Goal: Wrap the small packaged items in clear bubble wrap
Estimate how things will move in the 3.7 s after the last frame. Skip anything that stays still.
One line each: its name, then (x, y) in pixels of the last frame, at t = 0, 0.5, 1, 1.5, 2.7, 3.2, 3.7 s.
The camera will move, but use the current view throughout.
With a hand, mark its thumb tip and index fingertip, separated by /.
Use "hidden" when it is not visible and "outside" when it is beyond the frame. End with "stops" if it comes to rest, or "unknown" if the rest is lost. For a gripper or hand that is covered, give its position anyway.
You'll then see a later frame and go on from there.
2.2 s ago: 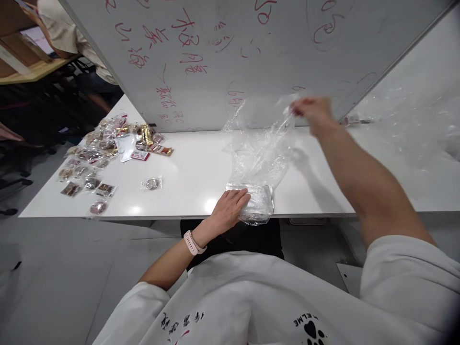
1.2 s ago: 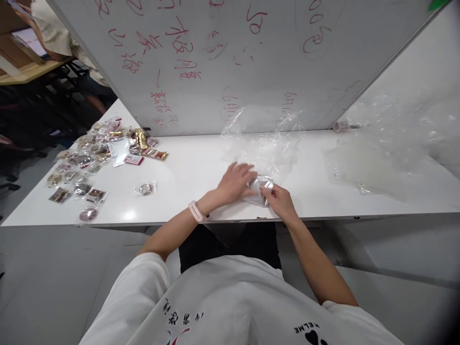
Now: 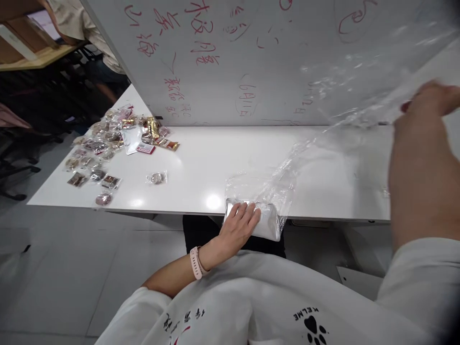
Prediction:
silver packets in clear wrap: (256, 219) (270, 200) (267, 196) (255, 191) outside (410, 105) (373, 121)
left hand: (248, 221)/(260, 211) (261, 209)/(250, 204) (265, 198)/(264, 186) (261, 165)/(252, 149) (289, 167)/(285, 158) (282, 174)/(287, 167) (282, 175)/(289, 169)

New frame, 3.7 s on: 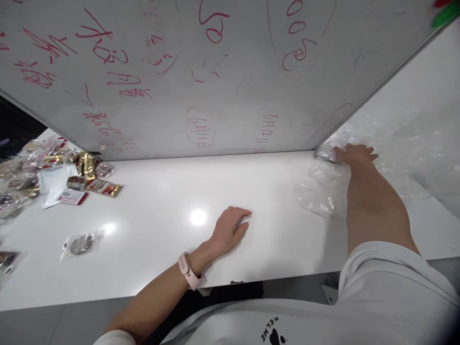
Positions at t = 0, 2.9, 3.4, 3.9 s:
silver packets in clear wrap: (331, 151) (319, 199) stops
clear plastic wrap sheet: hidden (176, 260) (168, 259) (186, 272)
left hand: (244, 224)/(251, 217) (153, 272)/(158, 240) (136, 269)/(124, 238) (154, 282)/(141, 244)
right hand: (336, 143)/(340, 146) (181, 272)/(181, 246) unknown

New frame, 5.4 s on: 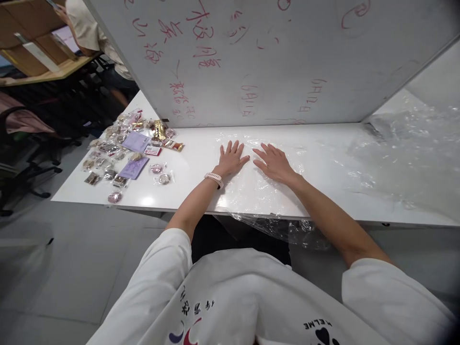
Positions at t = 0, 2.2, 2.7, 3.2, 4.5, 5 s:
purple packets: (134, 168) hidden hidden (141, 151) (254, 166) (276, 175)
right hand: (256, 159)/(255, 149) (261, 158)/(261, 150) (261, 158)/(260, 150) (261, 158)/(260, 150) (274, 162)/(259, 160) (274, 181)/(268, 175)

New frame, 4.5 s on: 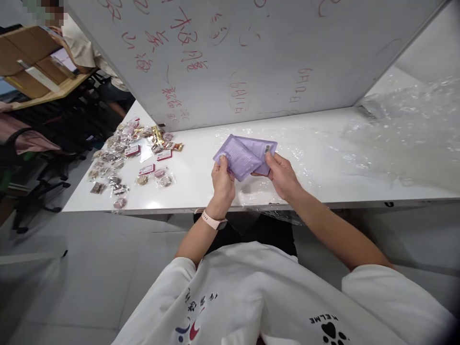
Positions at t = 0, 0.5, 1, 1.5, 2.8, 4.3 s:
clear plastic wrap sheet: (277, 165) (277, 165) (263, 169) (267, 166) (265, 164) (261, 161)
purple packets: (244, 156) (266, 164) (264, 172) (265, 174) (264, 180) (260, 165)
left hand: (225, 152)/(230, 152) (247, 173)/(237, 159) (256, 207)/(264, 203) (255, 168)/(255, 173) (253, 171)/(256, 165) (254, 163)/(254, 157)
right hand: (265, 152)/(252, 152) (267, 170)/(262, 166) (266, 173)/(275, 152) (269, 172)/(260, 171) (270, 189)/(263, 174) (261, 152)/(261, 154)

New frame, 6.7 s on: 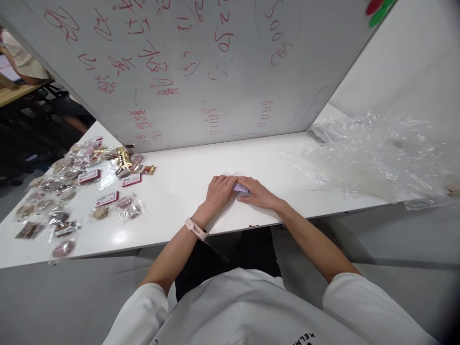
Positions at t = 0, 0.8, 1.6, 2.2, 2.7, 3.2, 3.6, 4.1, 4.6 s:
clear plastic wrap sheet: (241, 188) (351, 97) (338, 111) (329, 120) (324, 116) stops
purple packets: (241, 188) (351, 97) (338, 111) (329, 120) (324, 116) stops
long clear plastic wrap sheet: (338, 168) (338, 168) (338, 168) (338, 168) (338, 168) (323, 174) (294, 183) (291, 188) (243, 182)
left hand: (232, 186)/(239, 179) (238, 175)/(241, 169) (238, 176)/(243, 171) (240, 175)/(246, 172) (240, 174)/(247, 173) (243, 172)/(243, 166) (246, 206)/(238, 181) (244, 216)/(251, 201) (176, 181)/(175, 181)
right hand: (236, 198)/(232, 183) (354, 97)/(349, 94) unknown

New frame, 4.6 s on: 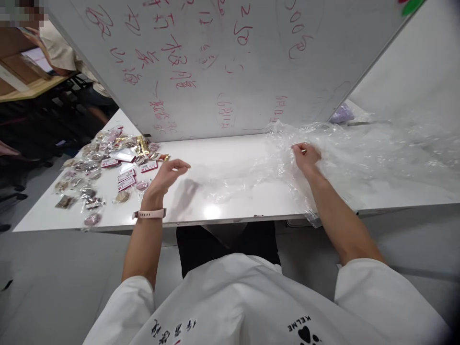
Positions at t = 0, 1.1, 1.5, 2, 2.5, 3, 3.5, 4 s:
long clear plastic wrap sheet: (252, 172) (240, 178) (235, 175) (230, 177) (224, 180) stops
left hand: (190, 168)/(188, 168) (230, 208)/(225, 188) (190, 186)/(187, 191) (213, 173)/(210, 167) (128, 183)/(126, 174) (130, 179)/(131, 173) (130, 179)/(126, 172) unknown
right hand: (294, 147)/(292, 150) (244, 153)/(244, 157) (262, 180)/(267, 183) (237, 166)/(236, 159) (241, 167)/(238, 161) stops

